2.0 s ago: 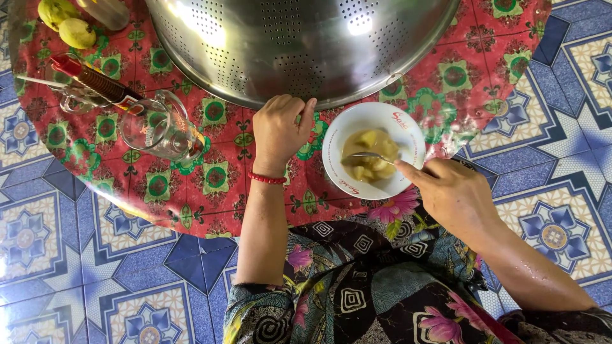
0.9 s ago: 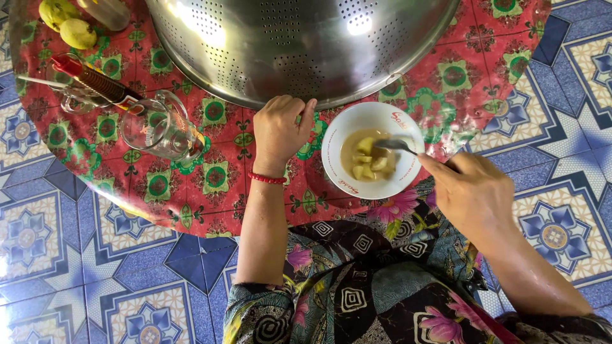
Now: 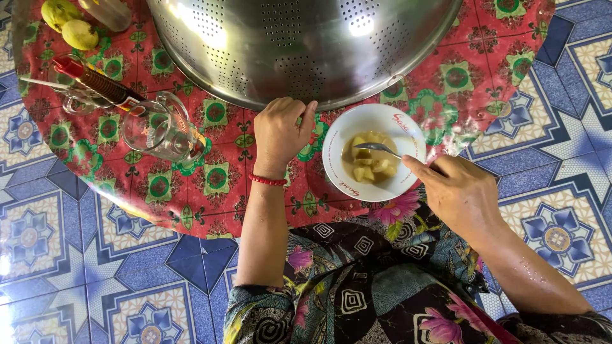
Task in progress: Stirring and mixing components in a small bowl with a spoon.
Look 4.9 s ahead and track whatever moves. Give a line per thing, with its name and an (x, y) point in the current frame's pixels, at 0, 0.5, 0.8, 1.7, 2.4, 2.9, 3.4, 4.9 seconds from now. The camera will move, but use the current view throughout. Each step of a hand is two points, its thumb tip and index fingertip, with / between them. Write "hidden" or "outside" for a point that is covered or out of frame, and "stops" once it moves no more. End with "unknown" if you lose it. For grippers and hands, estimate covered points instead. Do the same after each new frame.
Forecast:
metal spoon: (396, 156) (393, 156) (391, 156) (418, 148) (427, 158) (396, 173) (403, 169) (405, 168)
left hand: (315, 103)/(299, 118) (314, 103)/(299, 119) (315, 103)/(298, 120) (314, 104)/(298, 120) (314, 104)/(299, 120) (313, 105)/(299, 120) (313, 106)/(298, 121) (352, 168)/(358, 158)
right hand: (426, 175)/(404, 158) (427, 179)/(400, 158) (423, 177)/(398, 157) (435, 153)/(422, 136) (430, 177)/(426, 168) (411, 198)/(405, 183) (422, 182)/(418, 175) (419, 174)/(415, 167)

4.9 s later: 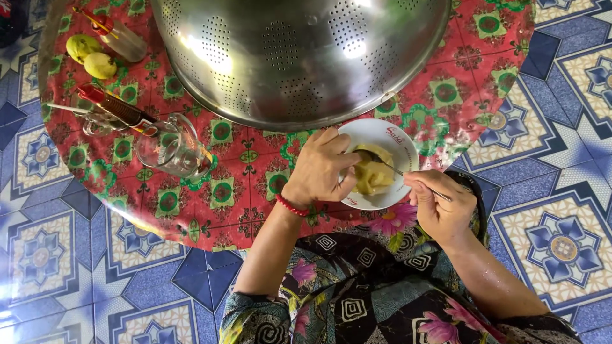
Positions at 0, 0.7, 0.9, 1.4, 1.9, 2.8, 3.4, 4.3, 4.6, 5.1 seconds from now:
metal spoon: (400, 173) (407, 172) (416, 167) (426, 167) (416, 168) (416, 164) (411, 163) (431, 151) (440, 138) (434, 140)
yellow food chunk: hidden hidden hidden hidden hidden (364, 188) (360, 189) (377, 184) (381, 184) (388, 195)
left hand: (349, 174)/(355, 164) (352, 176)/(354, 167) (342, 164)/(340, 155) (333, 150)/(324, 151) (334, 152)/(323, 152) (355, 168)/(361, 161) (356, 176)/(359, 168) (316, 150)/(318, 145) (305, 153)/(308, 144) (302, 147)/(301, 138)
right hand: (413, 178)/(409, 171) (422, 179)/(416, 173) (427, 173)/(425, 167) (441, 159)/(432, 160) (432, 156)/(421, 162) (438, 146)/(426, 158) (432, 142)/(421, 153) (465, 124)/(451, 138) (478, 104)/(461, 122) (468, 92)/(453, 114)

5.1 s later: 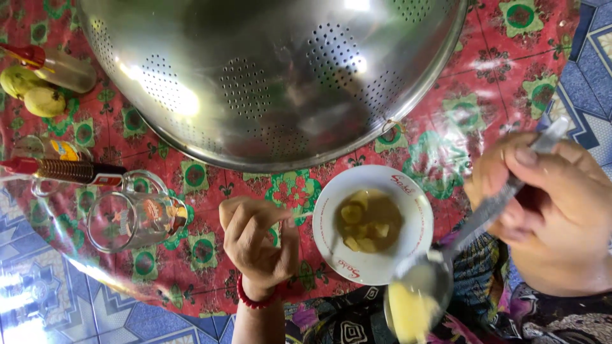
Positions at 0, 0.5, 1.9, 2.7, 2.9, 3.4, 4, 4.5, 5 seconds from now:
metal spoon: (473, 225) (518, 294) (489, 194) (500, 204) (479, 215) (481, 222) (479, 221) (462, 215) (473, 219)
small white bowl with red lettering: (372, 225) (372, 225) (372, 225) (372, 225) (372, 225) (372, 225) (372, 225) (372, 225) (394, 215)
thin toothpick: (300, 216) hidden (297, 228) (303, 236) stops
left hand: (288, 219)/(286, 213) (282, 212)/(280, 207) (286, 234)/(285, 221) (339, 167)/(324, 164) (340, 167)/(322, 170) (339, 170)/(322, 175) (340, 171)/(321, 177) (340, 172)/(319, 180) (347, 183)/(339, 174)
right hand: (528, 156)/(504, 188) (601, 213)/(571, 253) (536, 182)/(524, 197) (549, 205)/(521, 205) (519, 217)/(497, 209) (509, 228)/(498, 217) (502, 225)/(491, 214) (468, 220)/(468, 211) (495, 216)/(486, 210)

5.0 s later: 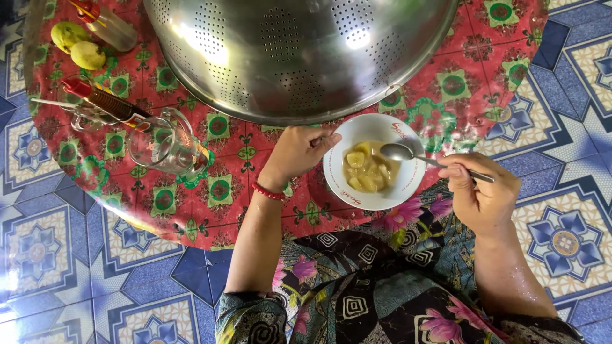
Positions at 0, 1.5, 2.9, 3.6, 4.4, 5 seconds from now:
metal spoon: (435, 163) (425, 170) (424, 178) (424, 179) (418, 167) (414, 174)
small white bowl with red lettering: (374, 161) (359, 173) stops
left hand: (339, 139)/(333, 136) (326, 145)/(322, 147) (321, 130)/(316, 135) stops
right hand: (451, 159)/(445, 157) (448, 164)/(437, 163) (446, 172)/(436, 171) (444, 173)/(437, 173) (438, 154)/(425, 160) (437, 155)/(424, 165)

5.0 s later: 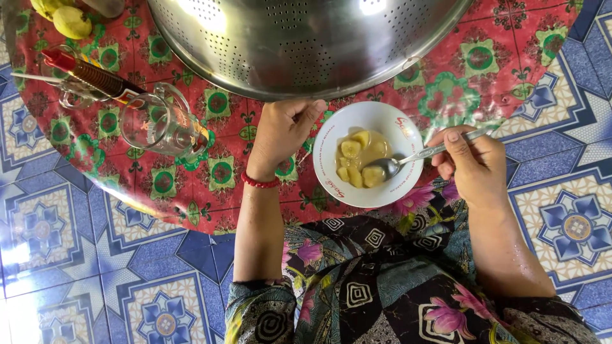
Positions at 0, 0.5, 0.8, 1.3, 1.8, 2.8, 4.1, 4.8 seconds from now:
metal spoon: (425, 154) (428, 141) (422, 133) (413, 140) (421, 134) (421, 107) (416, 98) (455, 91)
yellow food chunk: (373, 175) (373, 163) (374, 160) (372, 171) (373, 169) (369, 168) (364, 163) hidden
left hand: (324, 105)/(319, 105) (324, 105)/(316, 110) (324, 105)/(317, 109) (321, 106)/(316, 109) (319, 106)/(316, 106) (309, 102)/(304, 102) stops
right hand: (452, 133)/(437, 144) (451, 122)/(437, 132) (445, 111)/(432, 123) (437, 111)/(425, 126) (453, 100)/(438, 117) (461, 52)/(440, 85) (454, 41)/(437, 73) (462, 46)/(454, 102)

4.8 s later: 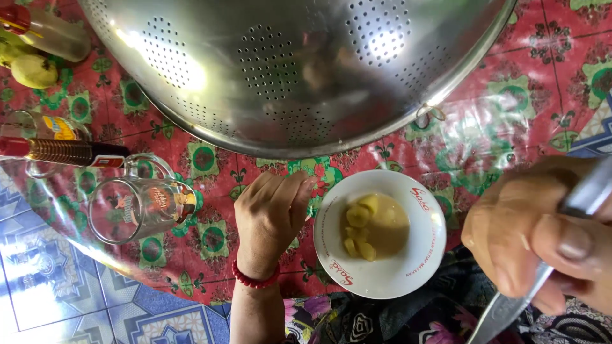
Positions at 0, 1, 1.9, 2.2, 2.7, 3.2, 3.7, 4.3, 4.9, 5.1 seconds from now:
metal spoon: (531, 282) (476, 241) (475, 247) (474, 249) (460, 256) (442, 264) (425, 268) stops
right hand: (549, 221)/(524, 279) (510, 249)/(493, 227) (506, 263)/(489, 242) (509, 267)/(493, 246) (496, 274)/(480, 254) (467, 286)/(463, 267) (444, 287)/(437, 281) stops

